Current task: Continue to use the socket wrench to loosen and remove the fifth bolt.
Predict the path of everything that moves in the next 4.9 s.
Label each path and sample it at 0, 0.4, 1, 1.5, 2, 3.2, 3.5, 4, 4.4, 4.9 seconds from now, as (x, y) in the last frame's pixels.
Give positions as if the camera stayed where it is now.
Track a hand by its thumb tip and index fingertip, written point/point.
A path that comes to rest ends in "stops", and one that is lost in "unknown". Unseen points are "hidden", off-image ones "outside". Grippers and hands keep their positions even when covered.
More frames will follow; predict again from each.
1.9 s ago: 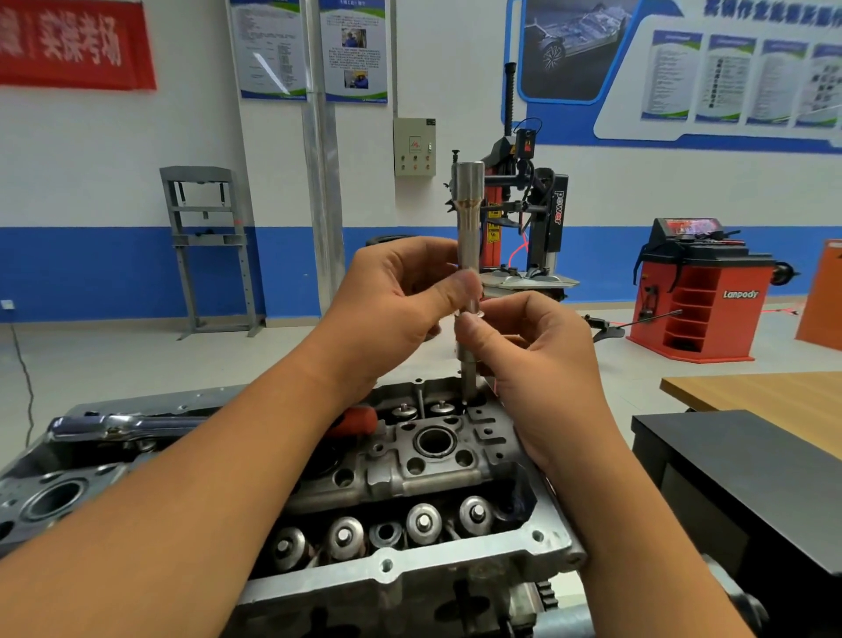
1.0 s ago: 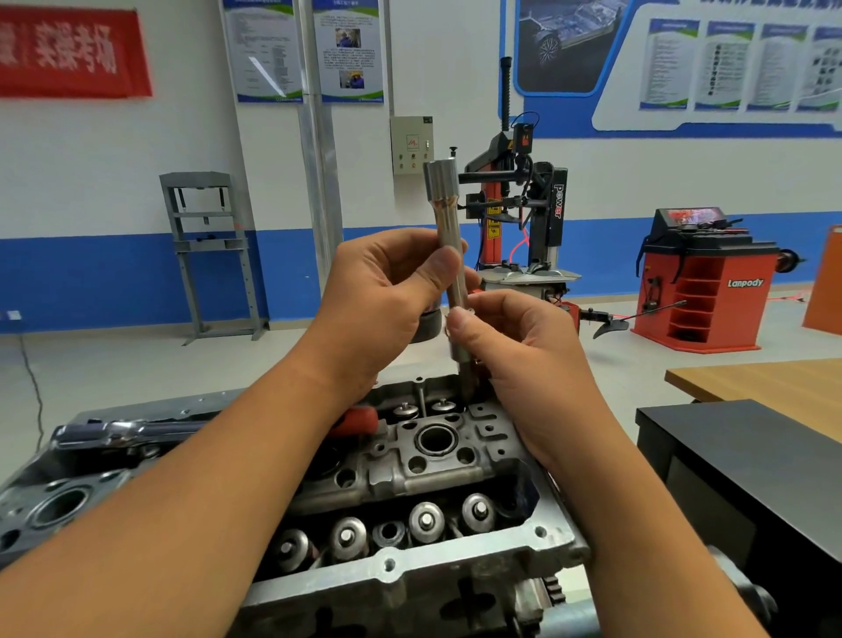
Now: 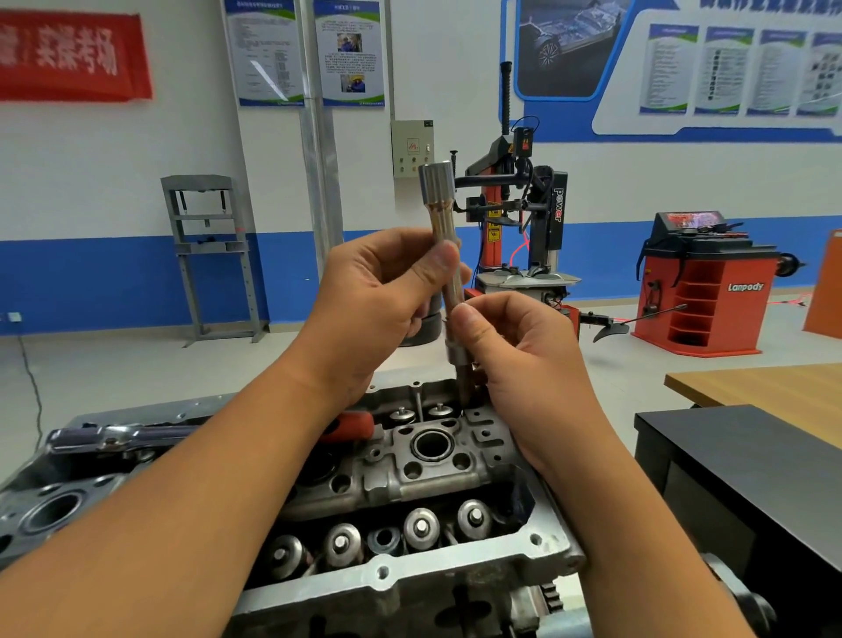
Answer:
left hand: (451, 253)/(460, 248) (453, 254)/(461, 252) (452, 264)/(468, 258) (448, 270)/(461, 248) (453, 264)/(466, 236) (470, 279)/(467, 272) (452, 274)/(469, 262) (466, 282)/(462, 268) (465, 275)/(461, 273) (463, 274)/(460, 272)
right hand: (454, 305)/(451, 320) (445, 312)/(447, 326) (461, 302)/(448, 316) (452, 308)/(446, 312) (452, 309)/(442, 323) (445, 318)/(467, 321) (450, 315)/(461, 315) (443, 317)/(464, 319) (445, 317)/(461, 320) (441, 323)/(463, 322)

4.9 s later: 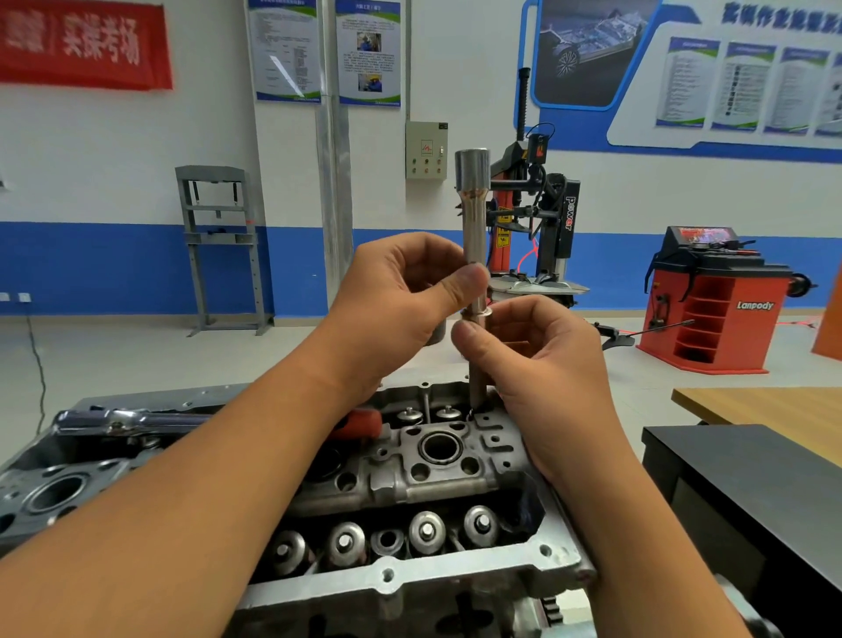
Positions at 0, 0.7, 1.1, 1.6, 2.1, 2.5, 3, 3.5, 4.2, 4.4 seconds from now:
left hand: (481, 275)/(477, 274) (470, 283)/(484, 262) (465, 270)/(482, 267) (462, 279)/(478, 266) (485, 283)/(468, 268) (460, 276)/(477, 260) (485, 281)/(474, 264) (469, 276)/(480, 270) (481, 280)/(473, 270) (468, 276)/(482, 268)
right hand: (455, 324)/(477, 324) (476, 312)/(461, 327) (471, 307)/(462, 319) (470, 314)/(458, 321) (459, 315)/(465, 318) (469, 307)/(456, 319) (458, 311)/(468, 322) (455, 314)/(470, 323) (456, 327)/(472, 329) (462, 317)/(451, 324)

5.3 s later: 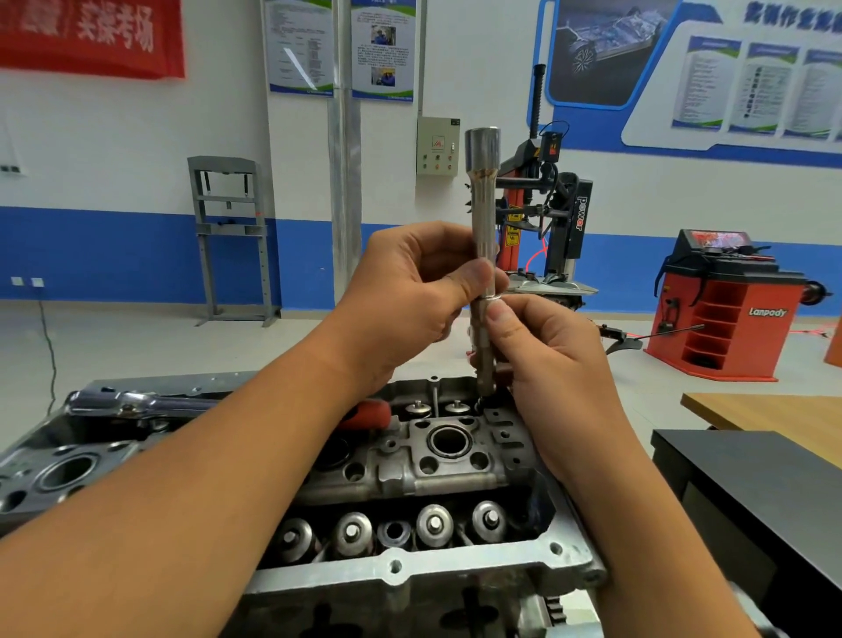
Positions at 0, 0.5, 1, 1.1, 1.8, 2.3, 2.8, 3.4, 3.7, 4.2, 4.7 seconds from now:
left hand: (486, 272)/(493, 261) (500, 271)/(485, 259) (495, 264)/(482, 247) (484, 260)/(494, 245) (487, 280)/(490, 249) (500, 281)/(482, 263) (495, 269)/(488, 264) (492, 263)/(488, 248) (485, 268)/(494, 256) (503, 280)/(493, 266) (499, 282)/(486, 274)
right hand: (483, 304)/(473, 319) (472, 314)/(484, 319) (478, 309)/(481, 318) (486, 301)/(473, 315) (476, 298)/(483, 312) (487, 297)/(485, 313) (463, 320)/(474, 315) (471, 317)/(490, 318) (479, 306)/(470, 316) (466, 314)/(471, 322) (467, 313)/(482, 318)

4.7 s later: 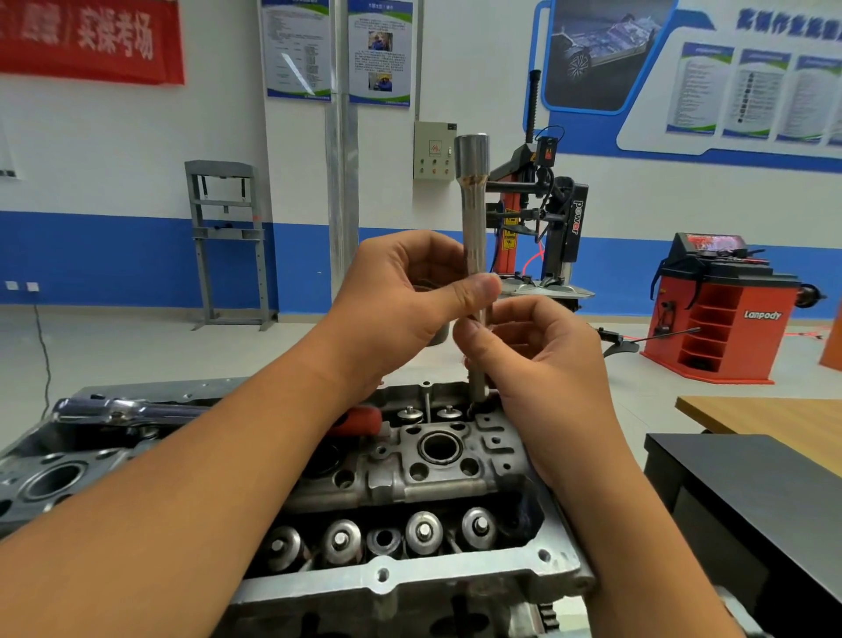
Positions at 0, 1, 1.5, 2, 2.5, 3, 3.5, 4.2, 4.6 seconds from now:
steel socket extension bar with bit: (475, 267) (491, 267) (481, 267) (473, 266) (485, 266) (493, 266) (482, 265) (477, 266) (475, 266)
left hand: (489, 288)/(476, 280) (476, 277)/(484, 265) (475, 275)/(485, 268) (475, 264)/(494, 272) (476, 270)/(487, 268) (472, 281)/(491, 257) (471, 276)/(491, 264) (485, 279)/(483, 271) (472, 277)/(488, 264)
right hand: (457, 319)/(472, 324) (473, 307)/(472, 328) (480, 304)/(472, 325) (465, 322)/(461, 327) (475, 312)/(470, 327) (483, 308)/(463, 329) (475, 304)/(458, 333) (476, 301)/(473, 311) (484, 304)/(463, 312)

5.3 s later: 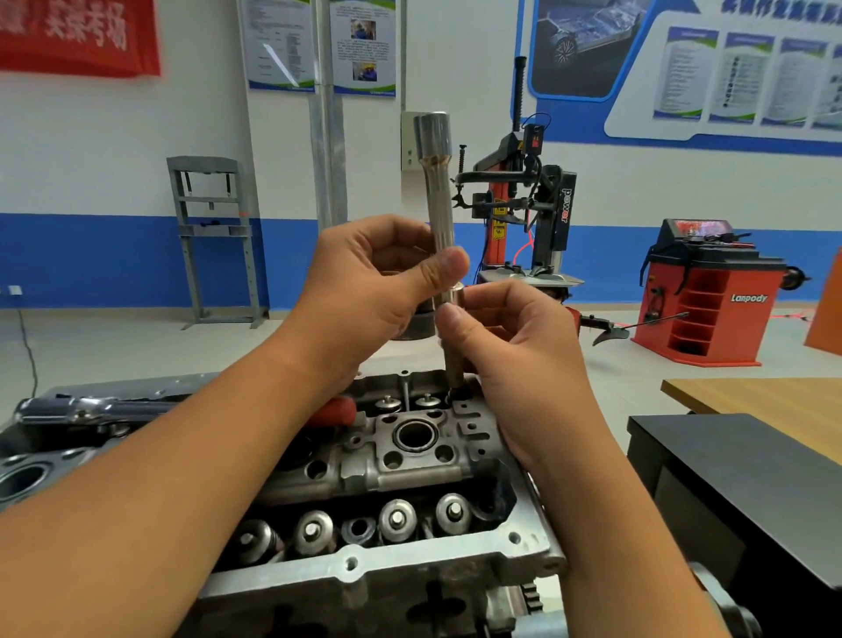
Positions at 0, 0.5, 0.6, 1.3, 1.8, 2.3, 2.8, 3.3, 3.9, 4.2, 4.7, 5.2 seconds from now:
left hand: (454, 254)/(448, 253) (457, 257)/(451, 253) (440, 249)/(457, 247) (455, 259)/(458, 249) (454, 249)/(455, 249) (451, 246)/(457, 245) (440, 241)/(466, 244) (443, 247)/(462, 244) (448, 252)/(454, 243) (444, 245)/(458, 239) (438, 246)/(456, 240) (451, 246)/(453, 242)
right hand: (437, 310)/(451, 305) (442, 305)/(454, 301) (451, 299)/(440, 299) (434, 311)/(462, 297) (439, 306)/(453, 296) (447, 296)/(452, 298) (443, 296)/(438, 304) (451, 287)/(439, 308) (448, 290)/(447, 298) (455, 288)/(439, 307) (454, 286)/(436, 302) (447, 285)/(443, 301)

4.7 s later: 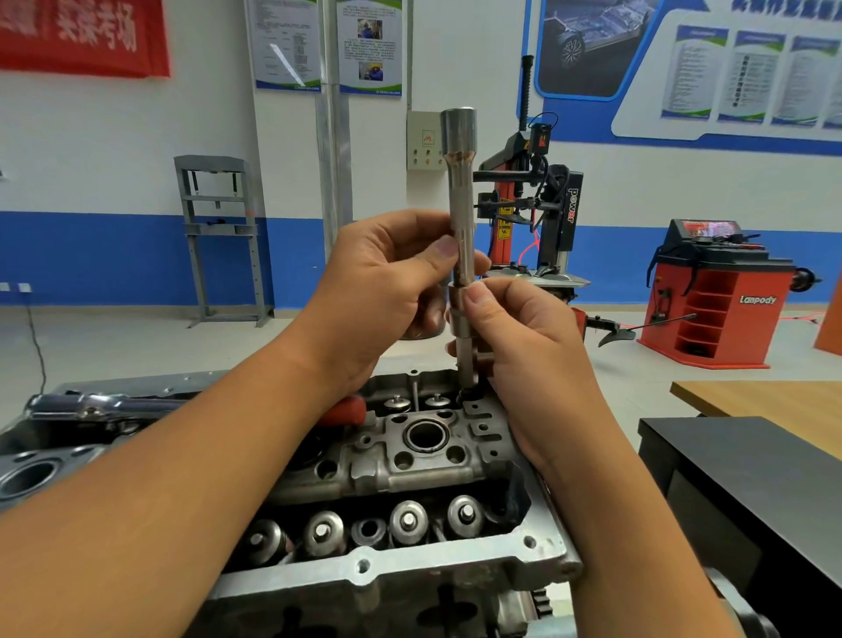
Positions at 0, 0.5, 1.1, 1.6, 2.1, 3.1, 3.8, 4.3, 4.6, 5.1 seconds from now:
steel socket extension bar with bit: (463, 247) (464, 247) (480, 246) (469, 246) (464, 248) (466, 247) (459, 247) stops
left hand: (450, 243)/(468, 238) (463, 243)/(464, 239) (478, 260)/(475, 243) (469, 255)/(464, 239) (461, 250)/(475, 246) (478, 261)/(463, 252) (449, 248)/(468, 232) (449, 255)/(468, 239) (468, 253)/(452, 241) (478, 265)/(463, 243)
right hand: (466, 284)/(447, 300) (459, 282)/(454, 299) (443, 295)/(456, 308) (447, 302)/(464, 306) (460, 298)/(454, 297) (439, 304)/(459, 304) (470, 286)/(468, 295) (465, 294)/(475, 293) (454, 296)/(478, 312) (438, 306)/(469, 303)

